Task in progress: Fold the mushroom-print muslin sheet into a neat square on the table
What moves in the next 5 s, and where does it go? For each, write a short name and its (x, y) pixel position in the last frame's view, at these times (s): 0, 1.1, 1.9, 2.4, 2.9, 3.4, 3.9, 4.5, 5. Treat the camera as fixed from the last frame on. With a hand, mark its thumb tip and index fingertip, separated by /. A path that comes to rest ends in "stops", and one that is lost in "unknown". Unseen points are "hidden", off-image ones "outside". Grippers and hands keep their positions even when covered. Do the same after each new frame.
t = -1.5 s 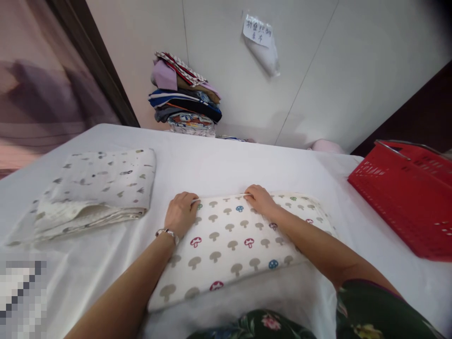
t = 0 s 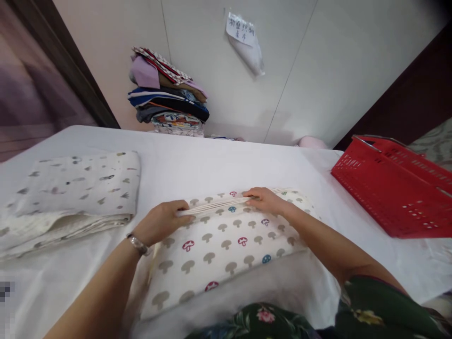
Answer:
mushroom-print muslin sheet: (230, 240) (234, 234) (239, 231) (239, 230) (238, 228) (241, 228) (250, 229) (248, 234) (250, 230)
left hand: (192, 214)/(188, 214) (221, 217)/(221, 201) (220, 217)/(220, 200) (220, 218)/(220, 200) (221, 216)/(220, 200) (221, 215)/(220, 199) (207, 246)/(203, 222) (170, 212)/(166, 211) (178, 202)/(168, 204)
right hand: (247, 202)/(243, 199) (252, 193)/(254, 186) (286, 187)/(292, 192) (284, 189)/(284, 178) (283, 195)/(283, 182) (281, 213)/(278, 198) (279, 238)/(273, 218) (254, 259)/(244, 231) (206, 295)/(198, 262)

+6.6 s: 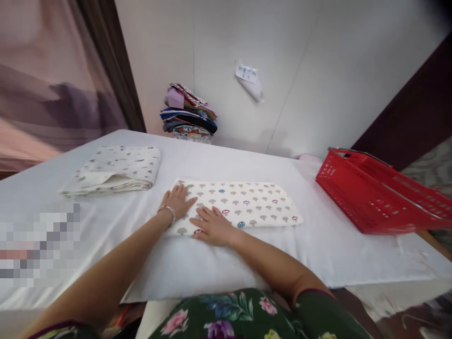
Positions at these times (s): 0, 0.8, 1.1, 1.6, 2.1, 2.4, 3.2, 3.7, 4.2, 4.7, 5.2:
left hand: (197, 199)/(190, 188) (196, 197)/(188, 187) (195, 197)/(187, 187) (195, 197)/(188, 187) (195, 198)/(189, 187) (195, 198)/(189, 188) (194, 196)/(189, 188) (185, 181)/(179, 181) (182, 179)/(176, 178) (192, 191)/(187, 184) (189, 199)/(183, 190)
right hand: (193, 237)/(190, 221) (281, 190)/(280, 186) (279, 187)/(280, 191) (278, 188)/(280, 189) (280, 186)/(280, 188) (277, 184)/(279, 180) (262, 196)/(263, 189) (243, 220)/(241, 209) (243, 220)/(242, 209) (250, 207)/(251, 198) (241, 215)/(239, 205)

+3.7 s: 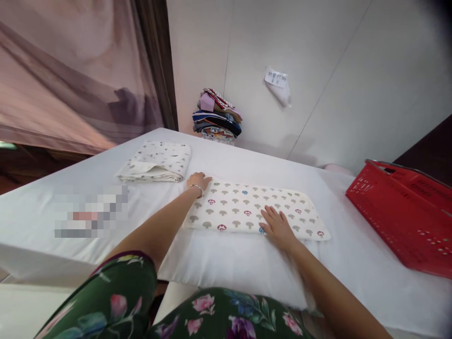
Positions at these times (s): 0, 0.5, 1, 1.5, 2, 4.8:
mushroom-print muslin sheet: (251, 209) (251, 209) (250, 208) (250, 208) (251, 207) (253, 194)
left hand: (210, 177)/(204, 177) (208, 176)/(202, 174) (215, 188)/(211, 180) (212, 194)/(208, 186) (193, 226)/(204, 210) (207, 186)/(205, 185)
right hand: (261, 223)/(260, 212) (262, 223)/(261, 212) (269, 212)/(270, 203) (260, 218)/(259, 207) (300, 237)/(287, 222) (256, 166)/(258, 161)

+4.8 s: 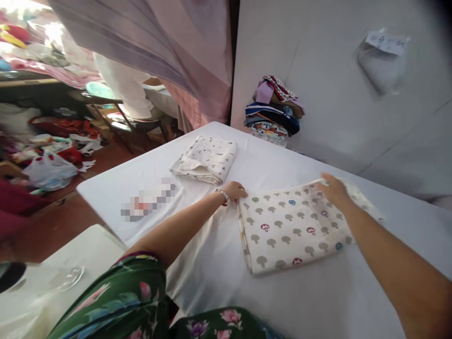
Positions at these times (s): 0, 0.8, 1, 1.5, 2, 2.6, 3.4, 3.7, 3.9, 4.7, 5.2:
mushroom-print muslin sheet: (305, 224) (295, 221) (298, 225) (307, 253) (309, 251) (307, 246) (304, 249) stops
left hand: (246, 196)/(245, 194) (251, 193)/(245, 194) (252, 197)/(246, 201) (250, 234)/(244, 232) (277, 224)/(270, 219) (276, 225)/(272, 218) (275, 227)/(273, 224) (274, 228)/(274, 226) (275, 228)/(273, 226) (272, 222)/(272, 219) (273, 225)/(274, 224)
right hand: (317, 184)/(321, 176) (310, 246)/(335, 239) (319, 254)/(345, 244) (342, 285)/(349, 259) (263, 271)/(265, 246) (287, 243)/(281, 230) (294, 211)/(289, 210) (294, 211)/(289, 209) (293, 212)/(290, 212) (291, 209)/(285, 208) (292, 209)/(289, 209)

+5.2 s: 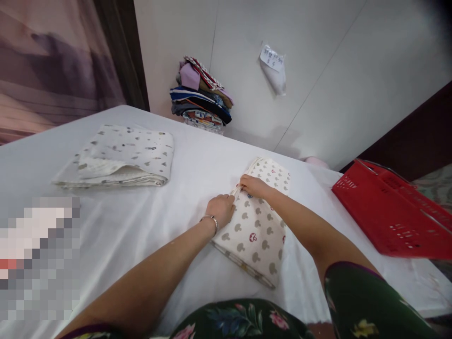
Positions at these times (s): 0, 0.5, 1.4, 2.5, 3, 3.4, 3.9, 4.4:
left hand: (233, 205)/(232, 205) (232, 205)/(233, 205) (231, 203)/(228, 202) (232, 204)/(224, 204) (232, 204)/(224, 206) (232, 202)/(224, 205) (230, 205)/(224, 206) (212, 223)/(206, 228)
right hand: (243, 187)/(240, 188) (243, 188)/(237, 187) (242, 187)/(238, 189) (250, 179)/(244, 177) (248, 172)/(242, 170) (243, 185)/(243, 179) (235, 201)/(236, 191) (229, 231)/(220, 224)

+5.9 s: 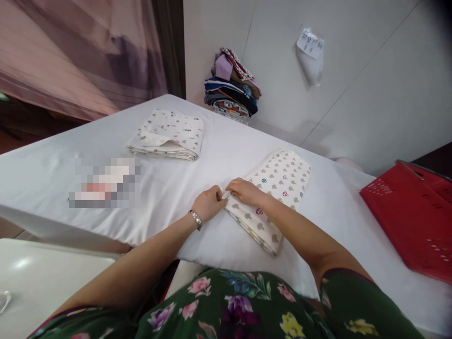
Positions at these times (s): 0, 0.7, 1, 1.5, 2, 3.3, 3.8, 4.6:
left hand: (226, 200)/(221, 199) (223, 194)/(218, 200) (222, 194)/(218, 197) (255, 192)/(255, 183) (252, 194)/(250, 182) (249, 197)/(252, 183) (250, 196)/(252, 184) (252, 194)/(251, 182)
right hand: (232, 192)/(225, 192) (234, 213)/(231, 213) (232, 221)/(229, 219) (230, 226)/(226, 225) (278, 163)/(272, 159) (276, 151)/(275, 150) (285, 156)/(288, 152) (268, 227)/(267, 210)

